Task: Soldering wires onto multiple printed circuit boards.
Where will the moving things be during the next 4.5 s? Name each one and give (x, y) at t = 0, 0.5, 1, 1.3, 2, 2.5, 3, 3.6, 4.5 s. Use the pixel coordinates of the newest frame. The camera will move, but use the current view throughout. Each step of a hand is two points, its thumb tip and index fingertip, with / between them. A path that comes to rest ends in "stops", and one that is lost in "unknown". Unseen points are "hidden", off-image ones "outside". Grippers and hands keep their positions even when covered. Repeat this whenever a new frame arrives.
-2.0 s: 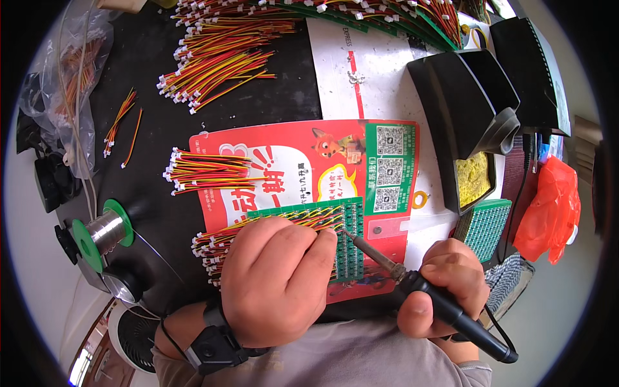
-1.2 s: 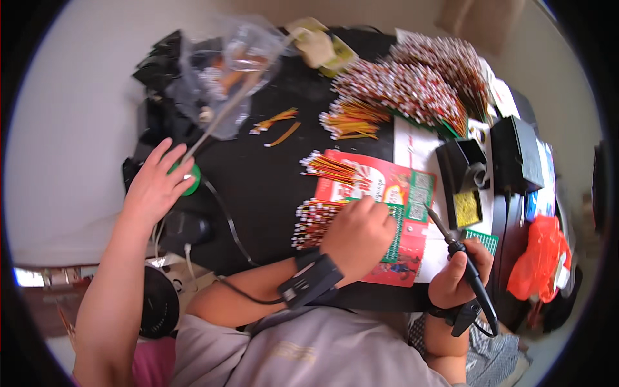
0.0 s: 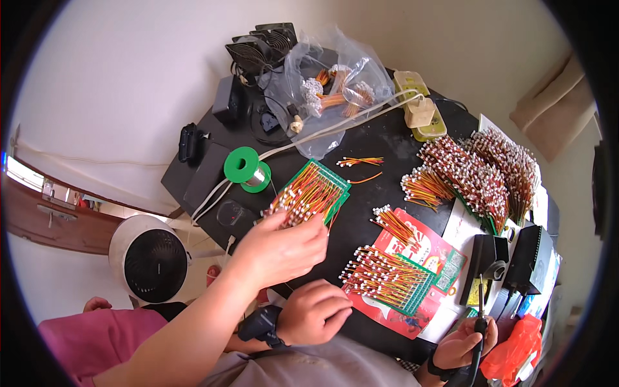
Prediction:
black soldering iron: (480, 331) (485, 327) (491, 330) (495, 335) (497, 335) (499, 335) (499, 337) (498, 341) (498, 349)
green circuit board with wires: (309, 193) (320, 196) (314, 222) (302, 219) (422, 319) (438, 330) (433, 336) stops
left hand: (347, 309)/(348, 303) (332, 226)/(311, 178) (315, 256)/(310, 200) (309, 254)/(293, 193) (411, 324)/(425, 295) (414, 338)/(433, 309) (321, 256)/(320, 242) (305, 251)/(310, 246) (316, 251)/(319, 237)
right hand: (477, 340)/(492, 320) (484, 339)/(496, 323) (488, 346)/(498, 330) (490, 354)/(504, 334) (486, 359)/(507, 337) (484, 347)/(506, 338) (478, 338)/(500, 336) (478, 344)/(498, 336) (487, 338)/(497, 319)

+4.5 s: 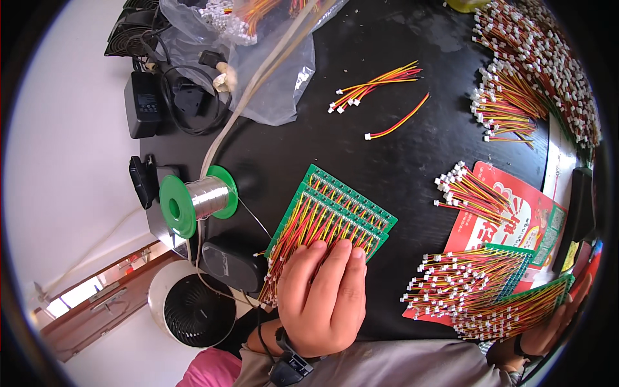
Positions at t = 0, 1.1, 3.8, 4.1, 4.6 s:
green circuit board with wires: (327, 234) (369, 296) (406, 306) stops
green circuit board with wires: (350, 200) (350, 200) (348, 246) stops
left hand: (357, 266)/(354, 249) (385, 316)/(364, 285) (387, 274)/(349, 228) (386, 275)/(350, 230) (386, 276)/(347, 226)

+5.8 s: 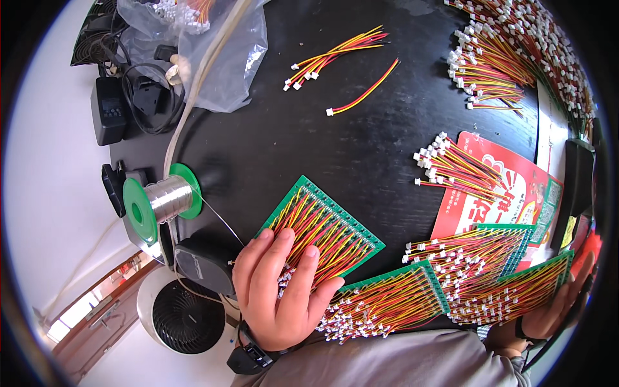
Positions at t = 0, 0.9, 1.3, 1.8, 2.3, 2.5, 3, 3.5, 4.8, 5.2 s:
left hand: (337, 277)/(313, 245) (331, 274)/(300, 270) (324, 272)/(300, 275) (317, 256)/(290, 255) (324, 293)/(336, 266) (328, 299)/(330, 262) (293, 280)/(314, 259) (349, 281)/(309, 219) (303, 250)/(286, 236) (306, 248)/(283, 252)
right hand: (562, 285)/(574, 273) (552, 294)/(578, 273) (567, 289)/(583, 263) (567, 282)/(587, 263) unknown

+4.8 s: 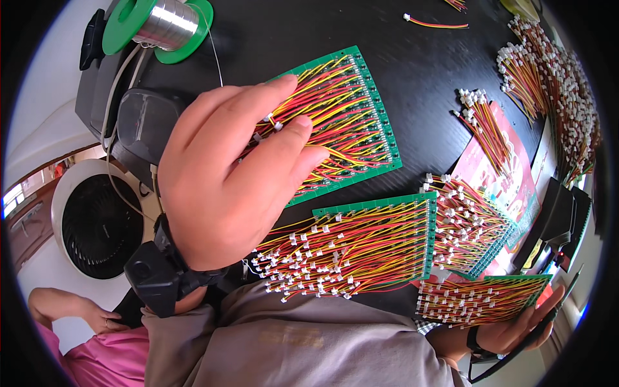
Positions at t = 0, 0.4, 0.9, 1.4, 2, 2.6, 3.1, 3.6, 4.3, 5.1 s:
left hand: (298, 152)/(297, 117) (304, 150)/(283, 136) (302, 148)/(280, 136) (310, 141)/(287, 126) (310, 137)/(292, 125) (296, 128)/(280, 121) (302, 131)/(286, 126) (279, 153)/(295, 125) (295, 186)/(297, 173) (295, 168)/(299, 161)
right hand: (527, 301)/(546, 314) (529, 312)/(551, 316) (526, 306)/(546, 312) (543, 326)/(551, 303) (506, 280)/(545, 302) (529, 311)/(552, 318) (525, 305)/(545, 302) (532, 303)/(551, 311) (533, 298)/(552, 306) (530, 298)/(549, 305)

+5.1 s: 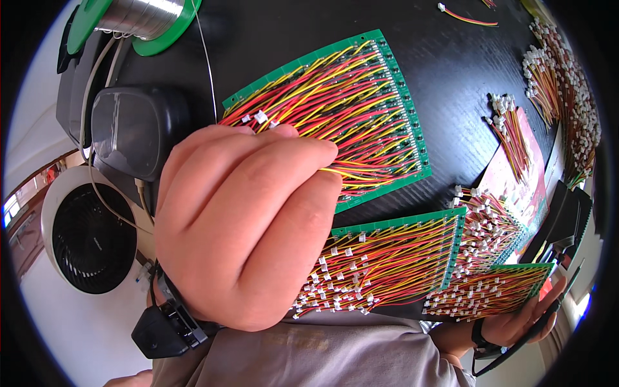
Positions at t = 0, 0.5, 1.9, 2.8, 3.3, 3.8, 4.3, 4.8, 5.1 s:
black soldering iron: (548, 313) hidden (548, 312) (546, 312) (540, 299) (540, 288) stops
green circuit board with wires: (334, 124) (336, 124) (336, 119) (337, 124) (344, 145) (343, 169) (350, 171) (345, 169) (344, 168)
left hand: (305, 179)/(313, 174) (308, 180)/(318, 166) (301, 194)/(321, 176) (311, 197)/(332, 185) (345, 237)/(318, 145) (343, 236)/(323, 194) (349, 233)/(332, 194) (348, 238)/(326, 186) (347, 235)/(328, 185)

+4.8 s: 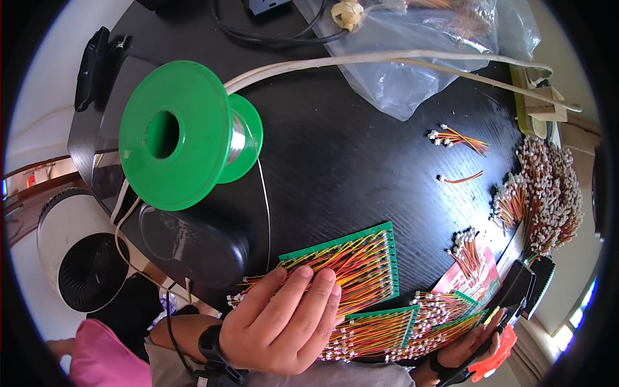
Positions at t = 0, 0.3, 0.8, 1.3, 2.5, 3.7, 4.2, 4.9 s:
black soldering iron: (491, 339) (491, 338) (491, 337) (493, 337) (482, 344) (478, 348) stops
green circuit board with wires: (343, 273) (343, 273) (344, 272) (345, 275) (332, 269) (329, 266) (325, 263) (321, 263)
left hand: (340, 315)/(331, 286) (340, 313)/(333, 286) (333, 312)/(330, 286) (330, 318)/(330, 291) (317, 312)/(334, 284) (325, 314)/(327, 274) (320, 309)/(328, 271) (314, 309)/(327, 272)
right hand: (482, 332)/(495, 332) (481, 332)/(495, 332) (481, 332)/(494, 332) (483, 330)/(496, 331) (473, 336)/(489, 335) stops

